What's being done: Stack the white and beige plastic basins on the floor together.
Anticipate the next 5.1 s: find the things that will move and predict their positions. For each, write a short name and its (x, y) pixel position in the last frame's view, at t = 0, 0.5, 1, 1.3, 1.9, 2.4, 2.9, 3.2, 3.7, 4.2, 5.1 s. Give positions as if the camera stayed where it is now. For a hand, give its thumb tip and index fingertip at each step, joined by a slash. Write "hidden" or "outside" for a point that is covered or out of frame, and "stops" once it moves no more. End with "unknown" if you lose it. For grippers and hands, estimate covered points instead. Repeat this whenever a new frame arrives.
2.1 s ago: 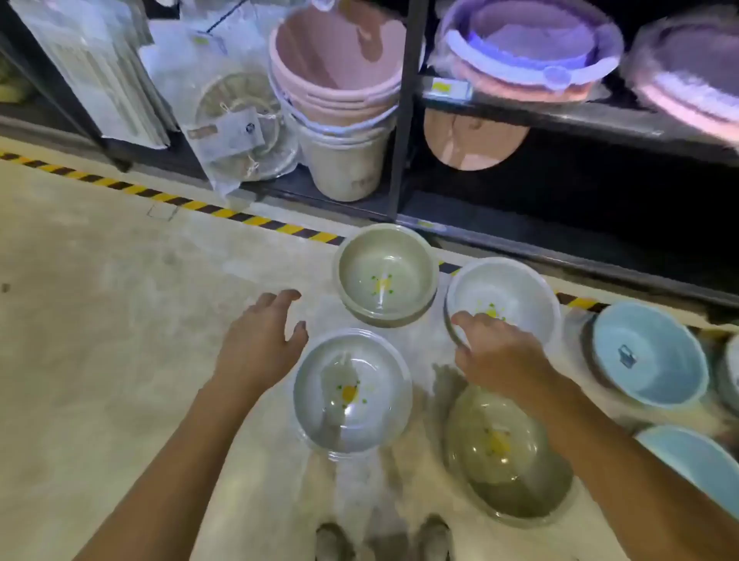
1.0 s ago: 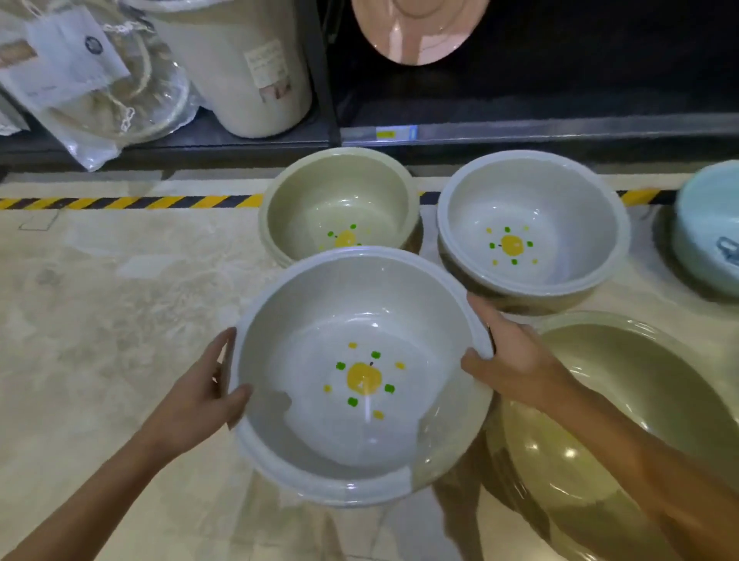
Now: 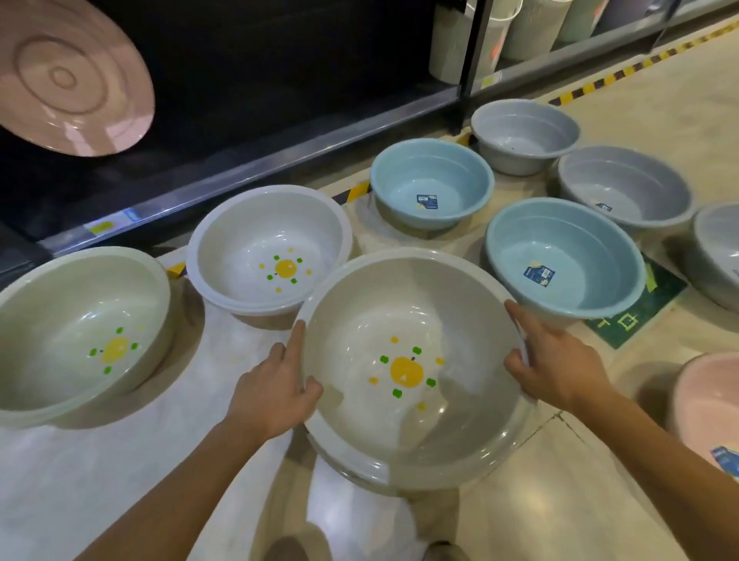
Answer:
white basin with fruit print: (413, 370) (401, 388) (388, 392) (388, 392) (388, 392) (388, 392) (388, 392) (388, 392) (388, 392) (388, 392) hidden
beige basin with fruit print: (76, 335) (76, 335) (76, 335) (76, 335) (76, 335) (62, 333) (43, 341) outside (162, 310) (406, 394) (400, 396)
left hand: (314, 373)/(299, 317) (319, 394)/(298, 344) (239, 346)/(228, 330) (17, 350)/(19, 319) outside outside outside outside (84, 336)/(74, 261) (300, 388)/(279, 329) (318, 413)/(298, 365)
right hand: (507, 351)/(511, 298) (488, 371)/(494, 326) (432, 326)/(440, 307) (273, 272)/(286, 247) (111, 270)/(118, 257) (140, 293)/(133, 265) (140, 306)/(134, 274) (143, 288)/(133, 263) (389, 295)/(388, 268) (523, 393)/(525, 340) (489, 410)/(502, 354)

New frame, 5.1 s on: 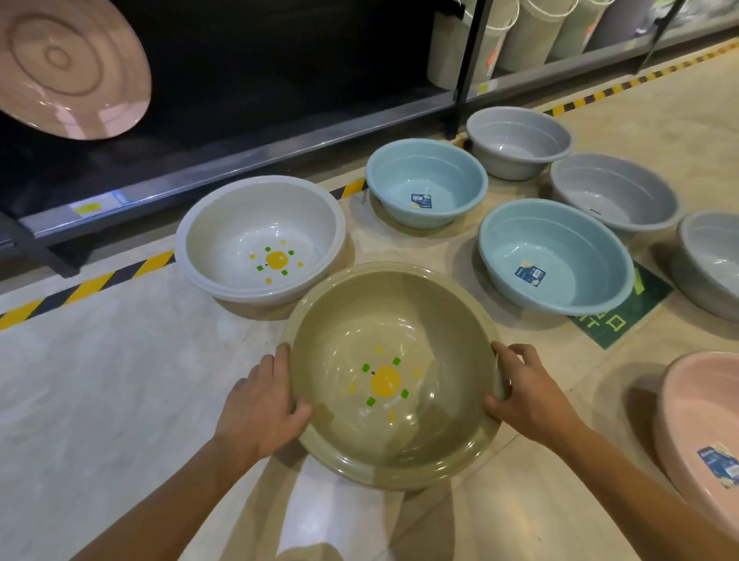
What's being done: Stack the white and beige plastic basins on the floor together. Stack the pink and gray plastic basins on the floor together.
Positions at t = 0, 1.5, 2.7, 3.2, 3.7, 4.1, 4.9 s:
beige basin with fruit print: (391, 375) (399, 521) (399, 521) (399, 521) hidden hidden hidden
white basin with fruit print: (261, 239) (271, 233) (389, 295) (402, 365) (400, 376) (533, 342) (533, 342)
left hand: (305, 397)/(287, 348) (220, 271)/(190, 250) (272, 312)/(249, 246) (306, 383)/(282, 322) (312, 397)/(284, 343) (332, 368)/(308, 331) unknown
right hand: (481, 399)/(495, 344) (327, 226)/(329, 199) (505, 296)/(515, 245) (502, 372)/(519, 318) (488, 381)/(504, 333) (506, 368)/(511, 335) unknown

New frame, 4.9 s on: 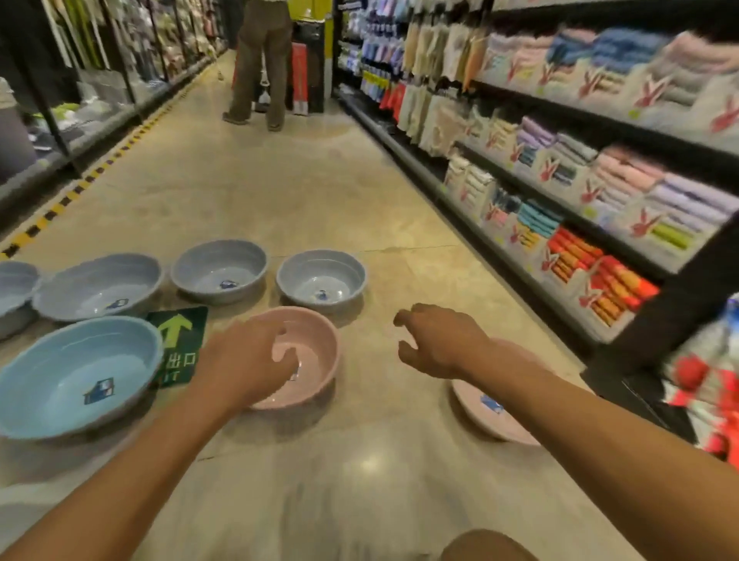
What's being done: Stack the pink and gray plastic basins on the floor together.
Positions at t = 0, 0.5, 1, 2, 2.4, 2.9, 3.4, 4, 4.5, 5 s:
pink plastic basin: (497, 405) (497, 405) (517, 393) (500, 375) (475, 334) (336, 295) (270, 320) (280, 348) (283, 366) (287, 374)
left hand: (302, 350)/(297, 324) (461, 353)/(452, 328) (488, 357)/(478, 335) (470, 350)/(468, 324) (435, 320)/(425, 286) (267, 287)/(246, 249) (227, 310)/(201, 294) (241, 357)/(216, 338) (245, 373)/(220, 357) (247, 378)/(225, 362)
right hand: (401, 340)/(402, 321) (572, 378)/(570, 354) (580, 388)/(581, 369) (571, 385)/(577, 362) (562, 338)/(561, 314) (415, 282)/(415, 268) (329, 279)/(323, 266) (330, 310)/(321, 286) (329, 326)/(323, 303) (330, 334)/(325, 309)

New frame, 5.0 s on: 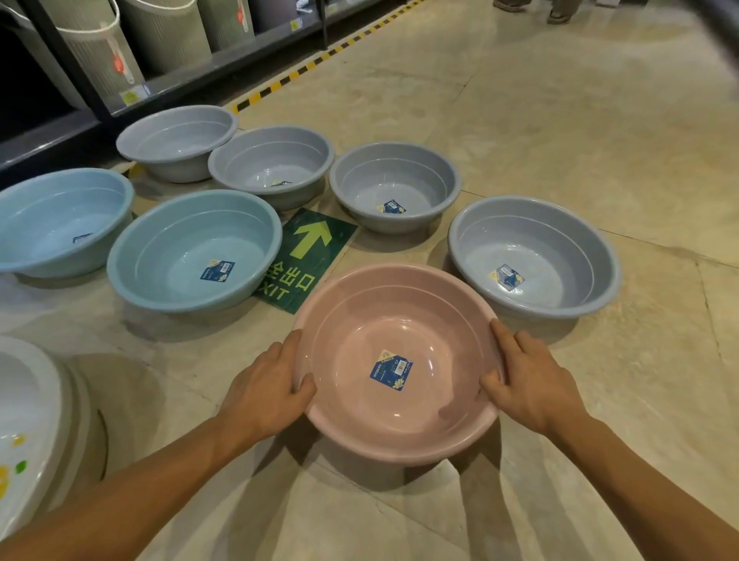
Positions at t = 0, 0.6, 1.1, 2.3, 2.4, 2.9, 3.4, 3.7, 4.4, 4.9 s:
pink plastic basin: (398, 363) (400, 366) (405, 346) stops
gray plastic basin: (533, 257) (533, 257) (533, 257) (533, 257) (537, 258) (528, 270) (528, 222) (477, 218) (401, 295) (404, 343)
left hand: (315, 366)/(302, 322) (320, 368)/(306, 324) (316, 294)/(309, 280) (479, 219)/(462, 212) (486, 222)/(472, 209) (477, 256)/(466, 229) (467, 211)/(446, 173) (407, 208)/(382, 171) (305, 329)/(274, 282) (315, 374)/(286, 333)
right hand: (482, 364)/(497, 313) (483, 371)/(497, 321) (457, 302)/(465, 289) (594, 222)/(587, 216) (611, 225)/(604, 220) (595, 245)/(595, 221) (609, 205)/(613, 171) (557, 196)/(557, 156) (491, 248)/(481, 203) (479, 295)/(473, 255)

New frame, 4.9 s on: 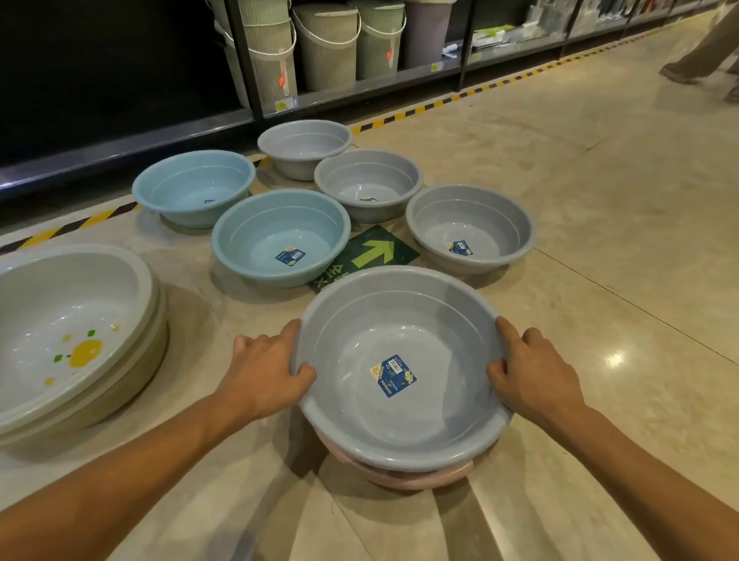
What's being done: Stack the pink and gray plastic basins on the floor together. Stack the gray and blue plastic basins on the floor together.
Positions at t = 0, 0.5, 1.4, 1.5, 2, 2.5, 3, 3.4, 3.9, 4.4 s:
gray plastic basin: (403, 368) (402, 386) (404, 347) stops
left hand: (311, 360)/(306, 320) (323, 377)/(316, 340) (303, 278)/(297, 267) (294, 218)/(291, 209) unknown
right hand: (493, 352)/(502, 313) (482, 369)/(494, 330) (472, 269)/(479, 265) (476, 202)/(479, 205) unknown

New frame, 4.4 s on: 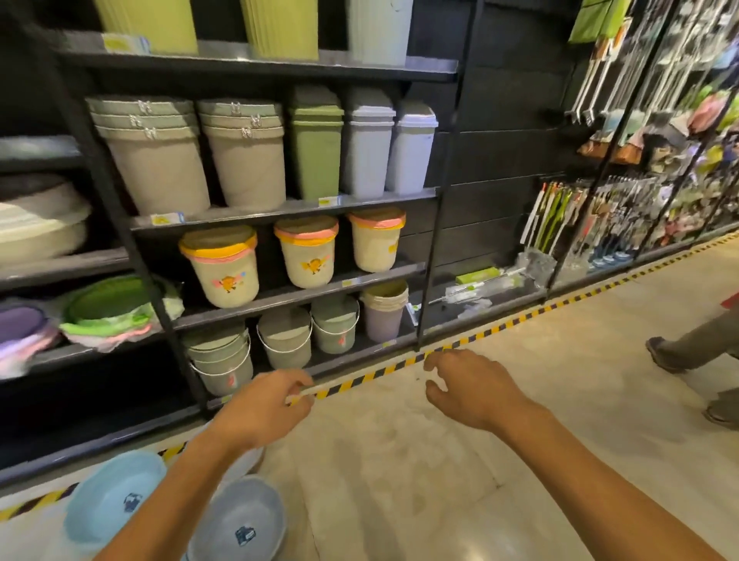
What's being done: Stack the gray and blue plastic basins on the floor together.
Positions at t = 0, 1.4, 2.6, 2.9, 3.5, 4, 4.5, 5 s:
gray plastic basin: (245, 463) (245, 463) (245, 463) (245, 463) (230, 451) (221, 448) (221, 506) (241, 525)
left hand: (311, 401)/(316, 388) (141, 373)/(120, 382) (205, 541)/(192, 550) (214, 520)/(201, 524) (211, 475)/(192, 482) (205, 478)/(184, 482) (222, 538)/(193, 557) outside
right hand: (423, 381)/(423, 365) (168, 306)/(164, 308) (209, 471)/(202, 473) (214, 474)/(204, 476) (242, 417)/(235, 411) (235, 414)/(223, 408) (220, 461)/(202, 457) (238, 479)/(221, 477)

